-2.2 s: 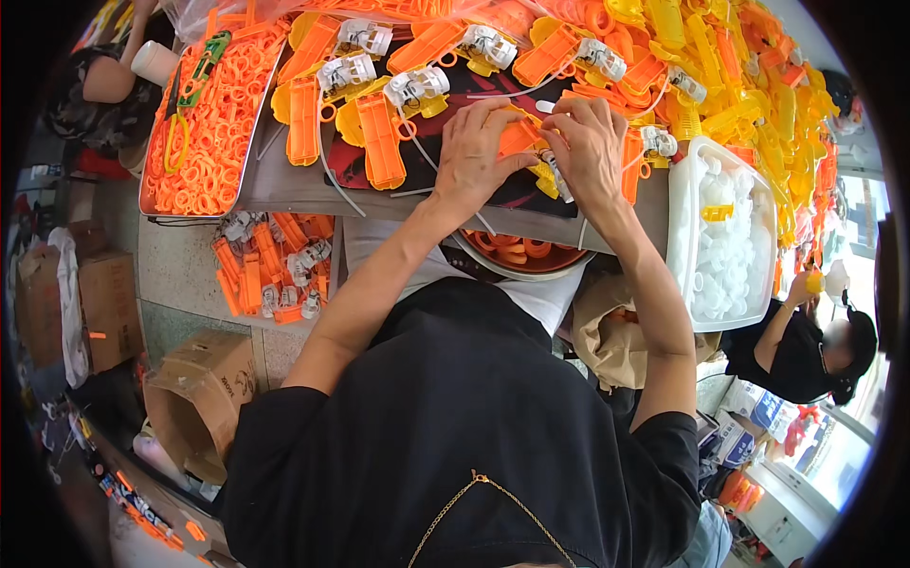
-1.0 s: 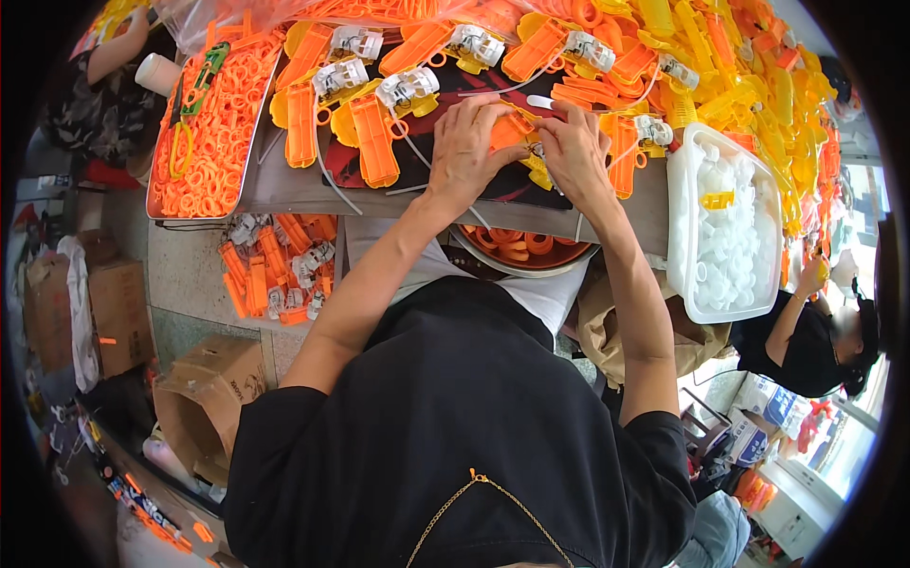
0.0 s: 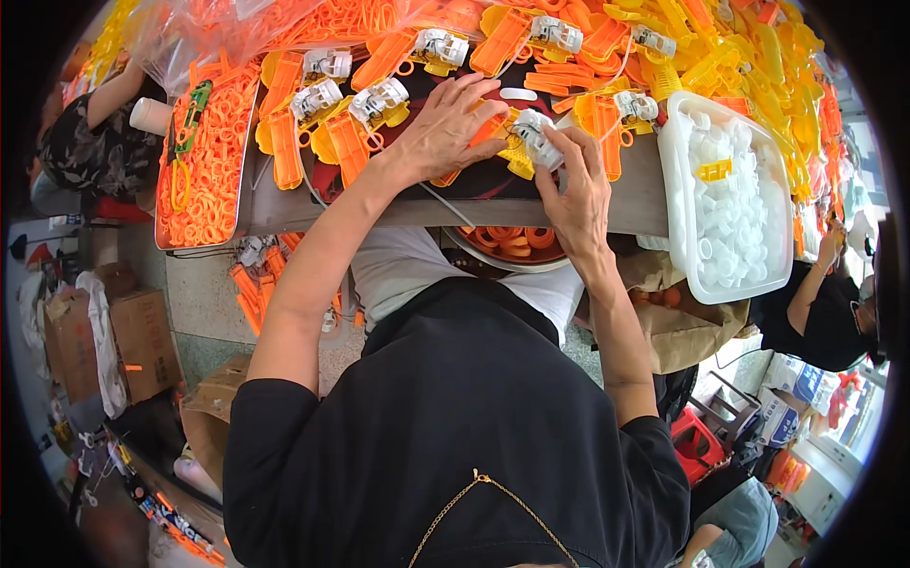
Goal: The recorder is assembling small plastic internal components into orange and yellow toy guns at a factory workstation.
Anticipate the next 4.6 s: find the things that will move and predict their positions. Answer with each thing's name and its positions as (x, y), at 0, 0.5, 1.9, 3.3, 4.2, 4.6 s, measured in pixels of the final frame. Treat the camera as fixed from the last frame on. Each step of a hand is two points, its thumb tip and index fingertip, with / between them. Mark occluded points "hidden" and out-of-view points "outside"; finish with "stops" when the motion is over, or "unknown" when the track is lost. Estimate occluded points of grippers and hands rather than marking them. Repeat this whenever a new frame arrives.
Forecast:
white toy gun mechanism with tube: (537, 139) (534, 119) (500, 110) (501, 105) (522, 106) (521, 133)
left hand: (505, 149)/(505, 109) (509, 125)/(504, 106) (501, 126)/(504, 90) (489, 126)/(513, 90) (504, 116)/(523, 91) (494, 134)/(523, 112)
right hand: (542, 168)/(549, 133) (546, 151)/(554, 119) (501, 141)/(510, 140) (516, 158)/(539, 95) (508, 143)/(549, 88) (508, 166)/(532, 111)

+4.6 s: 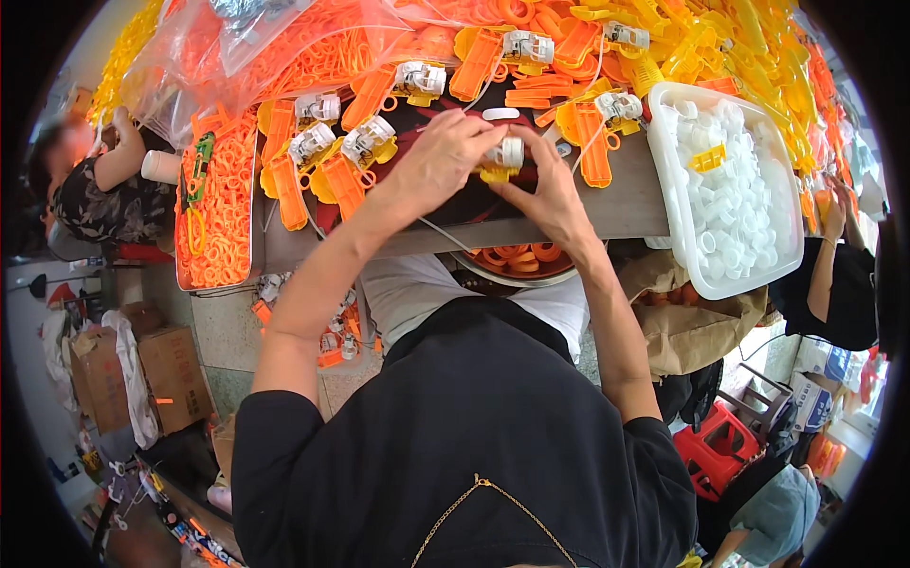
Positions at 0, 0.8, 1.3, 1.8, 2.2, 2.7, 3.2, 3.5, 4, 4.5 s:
orange and yellow toy gun shell: (481, 163) (454, 151) (447, 153) (464, 155) (453, 158) (450, 145) (441, 155) (448, 160) stops
white toy gun mechanism with tube: (505, 152) (489, 152) (486, 149) (503, 155) (490, 152) (492, 139) (484, 141) (487, 141) stops
orange ring trigger: hidden hidden hidden hidden hidden (511, 93) (514, 202) (505, 191) (495, 195) hidden
left hand: (479, 156)/(503, 131) (463, 165)/(470, 159) (462, 192)/(479, 173) (468, 168)/(485, 150) (459, 172)/(473, 151) (464, 155)/(473, 136) (455, 172)/(441, 169) (456, 157)/(442, 150) (459, 155)/(449, 140) (466, 152)/(449, 143)
right hand: (497, 186)/(513, 128) (501, 193)/(498, 146) (495, 167)/(497, 139) (521, 124)/(517, 113) (514, 95)/(514, 92) (514, 106)/(514, 95) (507, 215)/(524, 203) (510, 197)/(526, 191) (508, 216)/(496, 191) (479, 187)/(473, 167)

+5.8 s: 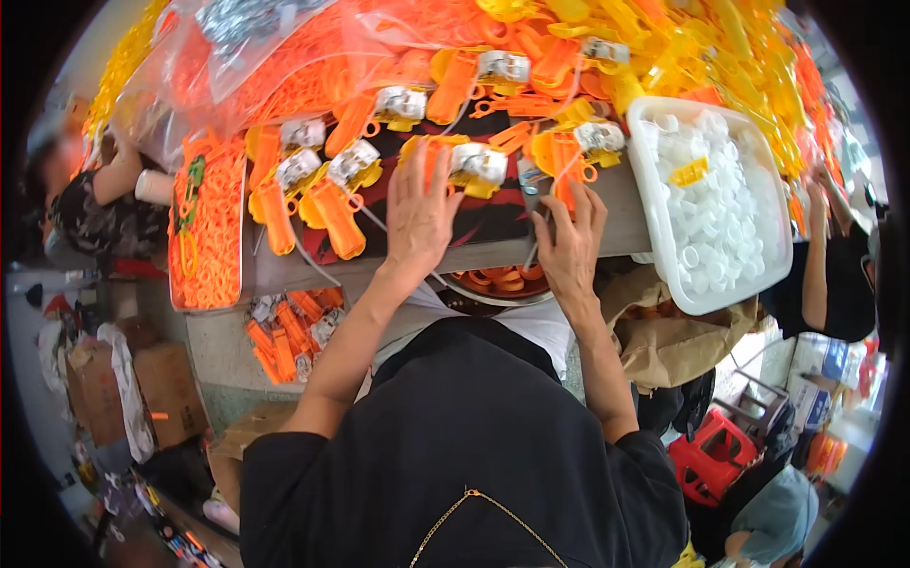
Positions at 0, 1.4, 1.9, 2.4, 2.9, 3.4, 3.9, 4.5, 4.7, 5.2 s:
white toy gun mechanism with tube: (481, 163) (495, 150) stops
scissors with yellow and red handles: hidden (156, 251) (551, 287) (581, 310) (586, 312) (569, 309) (568, 311) (483, 311) (448, 297) (436, 302)
left hand: (460, 197)/(445, 147) (157, 258)/(144, 248) (523, 309)/(537, 277) (528, 205)/(521, 200) (557, 256)/(549, 236) (558, 265)/(557, 247) (554, 261)/(555, 250) (421, 233)/(407, 226) (425, 236)/(415, 233) (429, 238)/(420, 233)
right hand: (538, 218)/(547, 198) (574, 247)/(575, 235) (529, 294)/(527, 278) (568, 312)/(565, 309) (566, 314)/(559, 302) (563, 308)/(545, 315) (565, 301)/(552, 324) (480, 298)/(466, 318) (449, 278)/(434, 305) (437, 283)/(426, 310)

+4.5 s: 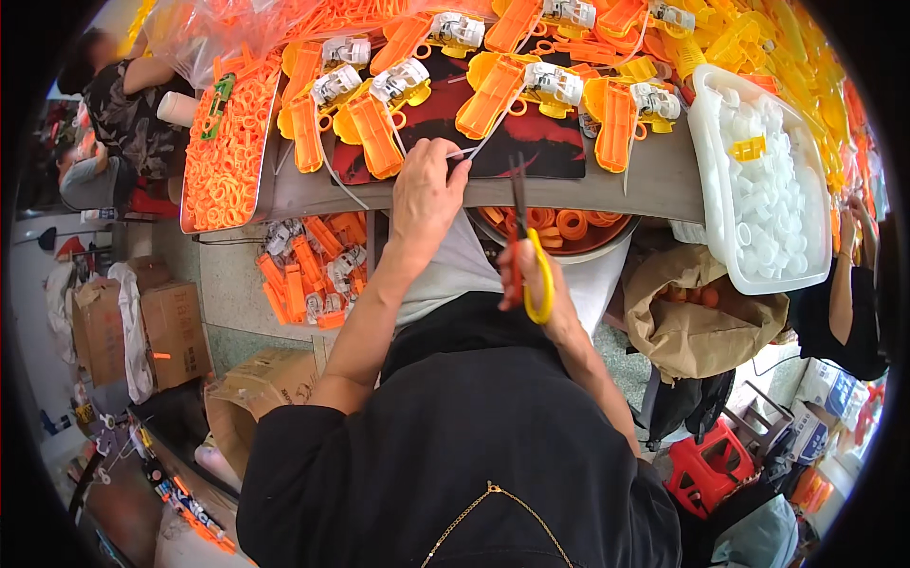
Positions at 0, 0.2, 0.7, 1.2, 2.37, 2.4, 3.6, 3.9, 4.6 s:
scissors with yellow and red handles: (526, 253) (491, 232) (478, 237) (466, 241) (458, 251) (457, 254) (371, 237) (385, 256) (645, 156)
bunch of clear tube offcuts: (455, 153) (462, 163) (468, 162) (358, 183) (396, 194) (385, 197) (327, 197) (331, 277) hidden
left hand: (464, 165)/(449, 155) (467, 168)/(457, 163) (471, 170)/(462, 164) (366, 194)/(371, 198) (400, 205)/(394, 207) (393, 208)/(389, 211) (337, 192)/(332, 198) (336, 277)/(330, 276) (603, 72)/(596, 62)
right hand: (523, 238)/(503, 263) (491, 213)/(468, 246) (477, 217)/(458, 250) (455, 226)/(453, 263) (436, 251)/(457, 276) (436, 253)/(458, 277) (347, 226)/(369, 256) (365, 254)/(387, 280) (664, 139)/(611, 163)

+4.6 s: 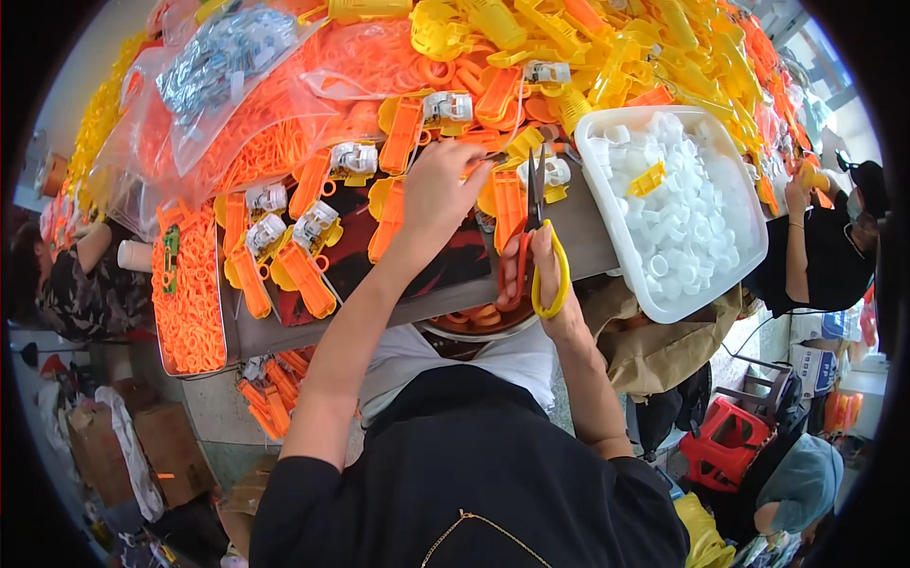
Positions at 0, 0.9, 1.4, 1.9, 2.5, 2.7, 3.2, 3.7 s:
scissors with yellow and red handles: (536, 241) (508, 196) (504, 194) (531, 247) (446, 267) (420, 261) (406, 249) (412, 253)
left hand: (487, 166)/(480, 156) (493, 137)/(482, 139) (495, 139)/(485, 140) (397, 216)/(395, 211) (392, 189)/(388, 185) (390, 183)/(381, 182) (400, 189)/(389, 188) (359, 198)/(352, 194)
right hand: (548, 222)/(509, 254) (508, 172)/(480, 217) (505, 170)/(485, 212) (528, 231)/(515, 266) (437, 248)/(430, 291) (415, 242)/(401, 286) (402, 222)/(391, 266) (409, 223)/(404, 267)

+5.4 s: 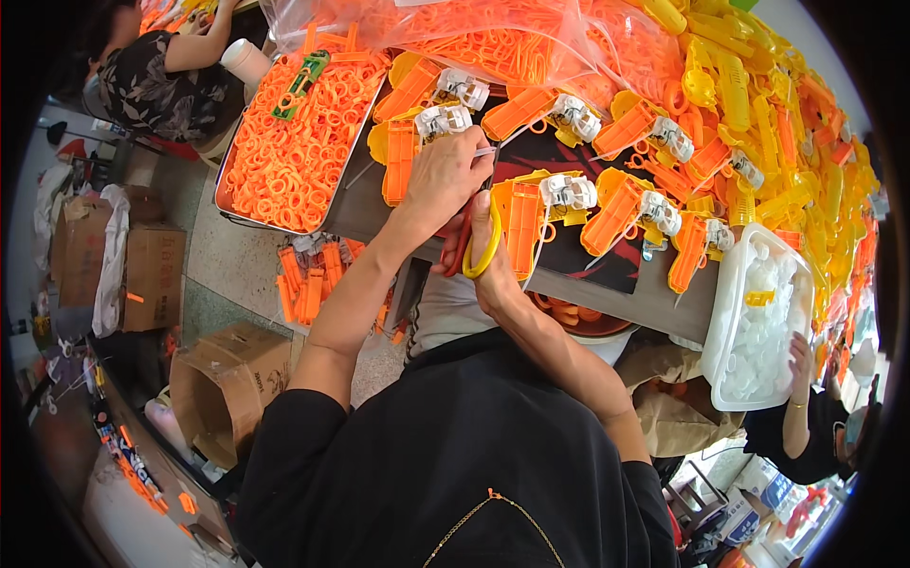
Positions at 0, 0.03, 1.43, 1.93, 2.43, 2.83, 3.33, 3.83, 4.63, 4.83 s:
scissors with yellow and red handles: (476, 220) (476, 220) (448, 231) (439, 236) (414, 232) (413, 233) (282, 194) (293, 165) stops
green utility knife: (301, 85) (301, 85) (301, 85) (301, 85) (301, 85) (301, 85) (301, 85) (301, 85) (437, 61) (650, 204)
bunch of clear tube offcuts: (485, 151) (484, 150) hidden (388, 166) (392, 172) (380, 172) hidden hidden hidden hidden
left hand: (489, 158)/(476, 153) (489, 159)/(476, 154) (393, 184)/(390, 172) (391, 167)/(378, 166) (401, 171)/(390, 173) (387, 173)/(377, 177) (384, 382)/(379, 372) (316, 107)/(289, 84) (285, 116)/(278, 96) (513, 226)/(512, 169)
right hand: (489, 190)/(442, 229) (490, 190)/(442, 229) (443, 221)/(425, 250) (430, 217)/(419, 243) (409, 210)/(399, 256) (410, 209)/(403, 255) (296, 197)/(301, 174) (338, 173)/(330, 160) (436, 48)/(448, 43) (657, 169)/(653, 160)

